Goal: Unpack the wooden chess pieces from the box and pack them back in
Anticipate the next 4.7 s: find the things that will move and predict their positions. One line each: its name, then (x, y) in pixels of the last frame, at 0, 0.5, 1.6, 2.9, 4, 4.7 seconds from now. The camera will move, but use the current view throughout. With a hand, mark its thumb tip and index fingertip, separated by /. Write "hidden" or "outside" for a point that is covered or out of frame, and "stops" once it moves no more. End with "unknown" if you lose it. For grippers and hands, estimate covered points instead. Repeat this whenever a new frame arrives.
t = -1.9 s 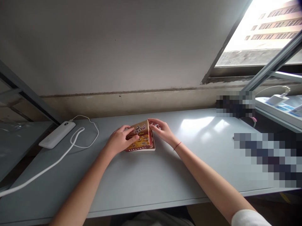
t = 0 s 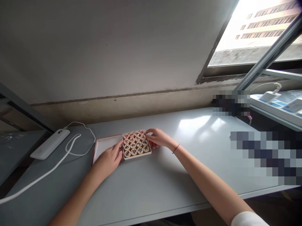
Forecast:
round wooden chess piece: (143, 132) (142, 132) (154, 128) (153, 128) (153, 127) (150, 126)
left hand: (119, 152)/(123, 142) (126, 136)/(125, 136) (123, 137)/(125, 133) (124, 134)/(125, 135) (119, 133)/(122, 131) (125, 131)/(126, 136)
right hand: (147, 138)/(144, 137) (147, 138)/(143, 137) (154, 128)/(154, 128) (145, 135)/(145, 137) (154, 128)/(153, 127) (152, 128)/(151, 125)

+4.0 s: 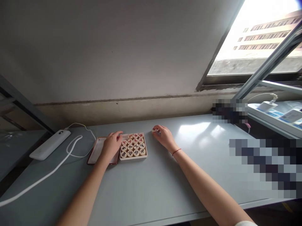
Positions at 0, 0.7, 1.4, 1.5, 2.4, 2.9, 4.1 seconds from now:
round wooden chess piece: hidden hidden hidden (144, 135) (158, 129) stops
left hand: (120, 135)/(123, 133) (126, 134)/(127, 138) (130, 136)/(130, 137) (129, 136)/(130, 137) (130, 136)/(130, 140) (131, 136)/(132, 138) (137, 136)/(137, 133)
right hand: (155, 132)/(153, 131) (153, 132)/(152, 128) (145, 136)/(143, 136) (145, 136)/(143, 135) (158, 130)/(158, 130) (144, 137)/(141, 134) (141, 138)/(138, 132)

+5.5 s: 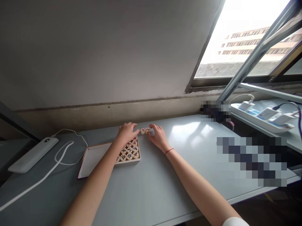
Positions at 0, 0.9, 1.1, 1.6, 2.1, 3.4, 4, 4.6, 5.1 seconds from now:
round wooden chess piece: hidden hidden (134, 138) (153, 131) hidden (152, 129) stops
round wooden chess piece: hidden hidden hidden hidden hidden (139, 138) (155, 125) (157, 131) (158, 130)
left hand: (138, 129)/(137, 126) (127, 136)/(127, 138) (131, 136)/(133, 137) (127, 134)/(126, 131) (131, 136)/(129, 133) (134, 138)/(134, 141) (135, 133)/(134, 132) (140, 141)/(144, 135) (129, 140)/(130, 131)
right hand: (150, 132)/(149, 127) (136, 141)/(135, 135) (133, 141)/(131, 135) (155, 131)/(154, 130) (143, 135)/(140, 129) (142, 140)/(138, 139) (155, 129)/(154, 125) (140, 141)/(141, 137) (159, 131)/(159, 130)

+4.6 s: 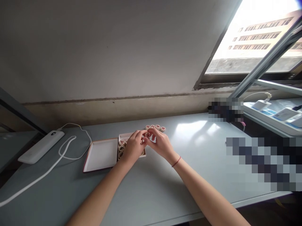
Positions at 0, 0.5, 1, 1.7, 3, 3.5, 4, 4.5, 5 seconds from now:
left hand: (145, 139)/(149, 133) (134, 137)/(135, 128) (125, 136)/(127, 134) (120, 140)/(122, 137) (127, 138)/(130, 141) (123, 143)/(124, 145) (123, 142)/(125, 144) (136, 143)/(136, 141) (121, 140)/(122, 136)
right hand: (145, 138)/(146, 134) (164, 129)/(163, 128) (163, 130)/(162, 128) (155, 131)/(152, 129) (146, 139)/(142, 133) (150, 138)/(148, 137) (150, 137)/(148, 134) (137, 147)/(133, 144) (151, 135)/(150, 130)

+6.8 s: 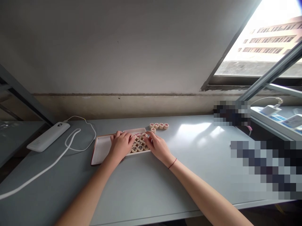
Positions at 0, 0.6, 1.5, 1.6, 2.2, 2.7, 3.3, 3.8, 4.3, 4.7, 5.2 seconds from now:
round wooden chess piece: hidden hidden hidden hidden hidden hidden hidden hidden (147, 136) (148, 137) (164, 131)
left hand: (134, 138)/(132, 140) (141, 137)/(141, 137) (145, 141)/(146, 136) (144, 142)/(148, 137) (140, 140)/(142, 135) (138, 138)/(141, 136) (138, 138)/(141, 137) (138, 139)/(136, 140) (138, 137)/(137, 138) (145, 139)/(145, 139) (139, 137)/(141, 132)
right hand: (145, 139)/(145, 135) (142, 141)/(143, 137) (147, 140)/(147, 139) (144, 142)/(144, 142) (162, 136)/(160, 133) (161, 134)/(160, 133) (162, 134)/(159, 130) (152, 138)/(147, 134) (151, 139)/(145, 136) (146, 140)/(144, 136) (165, 133)/(165, 130)

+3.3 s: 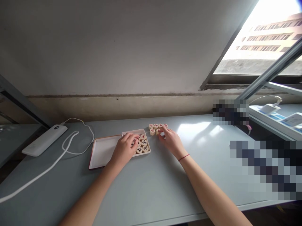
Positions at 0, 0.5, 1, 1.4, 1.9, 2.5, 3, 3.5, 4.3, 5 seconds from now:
round wooden chess piece: hidden hidden (146, 136) (146, 138) (163, 130) stops
left hand: (136, 139)/(140, 137) (136, 140)/(135, 140) (137, 137)/(136, 138) (144, 140)/(144, 140) (138, 138)/(139, 132) (141, 140)/(142, 134) (145, 144)/(145, 138) (154, 133)/(151, 128) (137, 132)/(137, 137) (143, 136)/(143, 135)
right hand: (161, 134)/(159, 130) (151, 138)/(146, 135) (150, 140)/(143, 136) (145, 141)/(142, 136) (165, 133)/(164, 130) (163, 132)/(162, 132) (153, 135)/(151, 132) (163, 133)/(162, 131) (154, 139)/(145, 133) (147, 140)/(145, 134)

